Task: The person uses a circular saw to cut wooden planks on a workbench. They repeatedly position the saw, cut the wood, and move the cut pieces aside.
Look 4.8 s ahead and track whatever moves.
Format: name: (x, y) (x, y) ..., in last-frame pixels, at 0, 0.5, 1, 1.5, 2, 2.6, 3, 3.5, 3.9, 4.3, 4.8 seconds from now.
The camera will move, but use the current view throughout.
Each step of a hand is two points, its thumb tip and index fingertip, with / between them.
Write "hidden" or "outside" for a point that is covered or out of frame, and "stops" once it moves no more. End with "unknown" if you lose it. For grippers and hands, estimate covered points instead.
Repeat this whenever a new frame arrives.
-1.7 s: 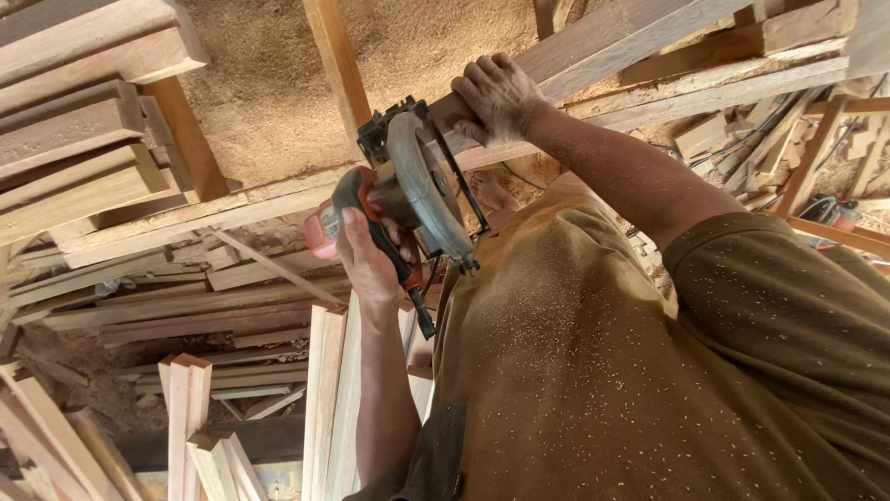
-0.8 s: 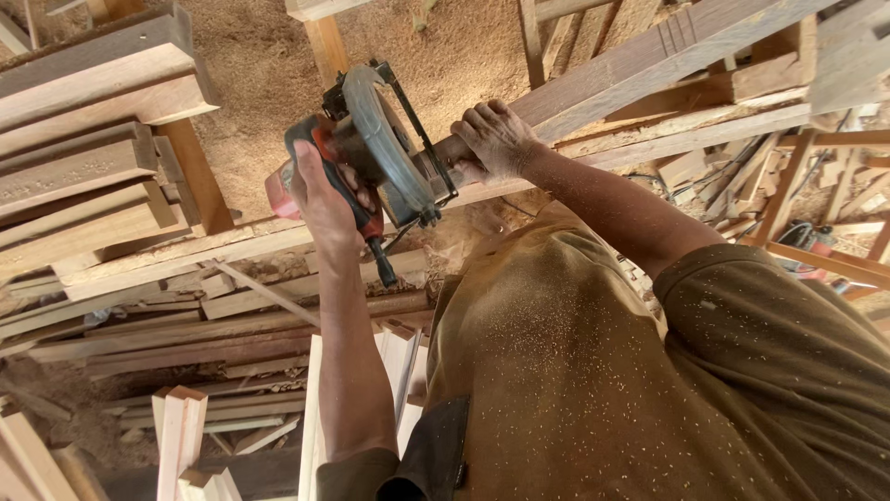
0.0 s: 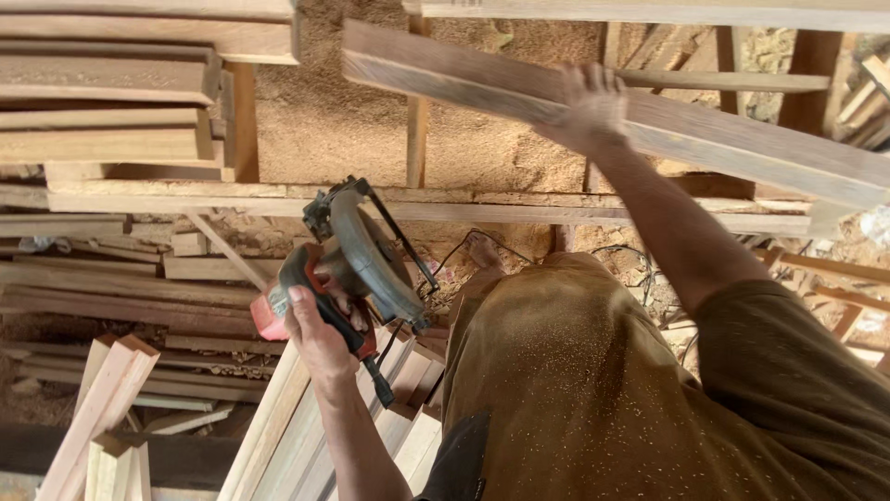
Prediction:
red and grey circular saw: (345, 276) (446, 278) (744, 246) (859, 236) (852, 226) (860, 218) (866, 212) (876, 201) (880, 187) outside (889, 195)
long dark brown plank: (626, 122) (578, 120) (610, 128) (667, 149) (666, 146) (664, 143) (659, 141) (664, 139) stops
left hand: (290, 289)/(320, 266) (397, 288)/(403, 252) (732, 237)/(715, 219) (863, 214)/(830, 227) (859, 195)/(823, 214) (868, 189)/(835, 207) (876, 182)/(838, 203) (889, 169)/(845, 192) outside/(851, 177) outside/(859, 154) outside/(862, 177)
right hand: (536, 133)/(569, 67) (813, 149)/(848, 142) (802, 191)/(808, 175) (790, 194)/(799, 176) (778, 202)/(798, 173) (784, 204)/(801, 177) (779, 204)/(800, 174) (779, 205)/(799, 176) (780, 204)/(799, 177) stops

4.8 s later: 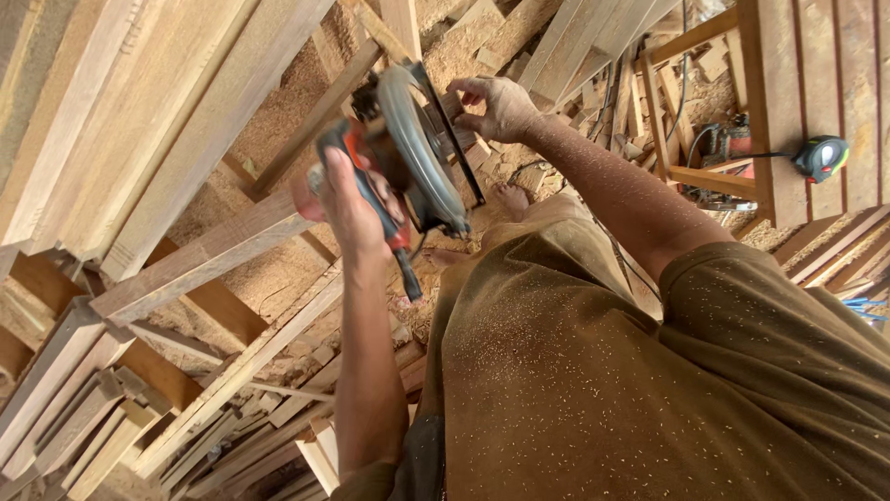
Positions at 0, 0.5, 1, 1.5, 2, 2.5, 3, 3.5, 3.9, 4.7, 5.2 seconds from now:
red and grey circular saw: (391, 157) (390, 172) (357, 127) (310, 186) (231, 337) (201, 353) (208, 352) (204, 348) (205, 349) (223, 343) (215, 342)
long dark brown plank: (284, 216) (291, 210) (284, 211) (278, 193) (285, 165) (303, 137) (297, 148) (321, 155) (326, 104) (290, 70) (290, 70)
left hand: (328, 153)/(363, 161) (334, 176)/(367, 182) (300, 104)/(337, 123) (240, 172)/(298, 173) (176, 359)/(213, 333) (163, 374)/(191, 352) (168, 373)/(198, 343) (163, 383)/(193, 356) (164, 386)/(194, 363) (181, 387)/(201, 363) (174, 384)/(204, 362)
right hand: (458, 124)/(448, 88) (452, 126)/(451, 95) (453, 120)/(451, 78) (442, 93)/(435, 60) (427, 87)/(418, 55) (413, 95)/(424, 26) (280, 197)/(258, 157) (292, 197)/(272, 159) (298, 133)/(288, 92) (293, 129)/(307, 140) (279, 149)/(289, 153)

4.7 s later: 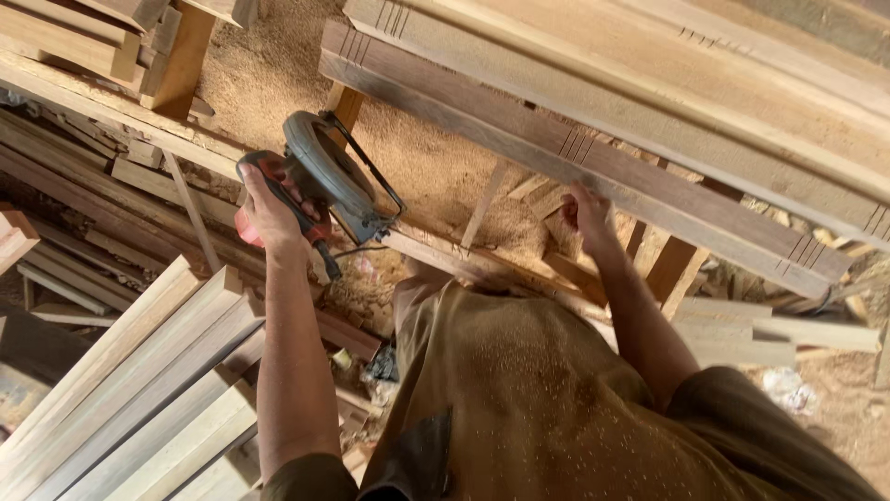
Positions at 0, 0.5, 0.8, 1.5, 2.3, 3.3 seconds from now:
red and grey circular saw: (314, 188) (313, 180) (313, 177) (243, 159) (260, 162) (315, 184)
pale yellow plank: (63, 33) (63, 33) (63, 33) (63, 33) outside (543, 183)
left hand: (242, 169)/(273, 168) (244, 161)/(276, 172) (253, 153)/(288, 157) (233, 140)/(250, 136) (259, 140)/(274, 145) (262, 150)/(296, 155)
right hand: (575, 183)/(567, 198) (556, 180)/(552, 187) (488, 119)/(492, 122) (102, 49)/outside (86, 41)/outside (629, 317)/(641, 245)

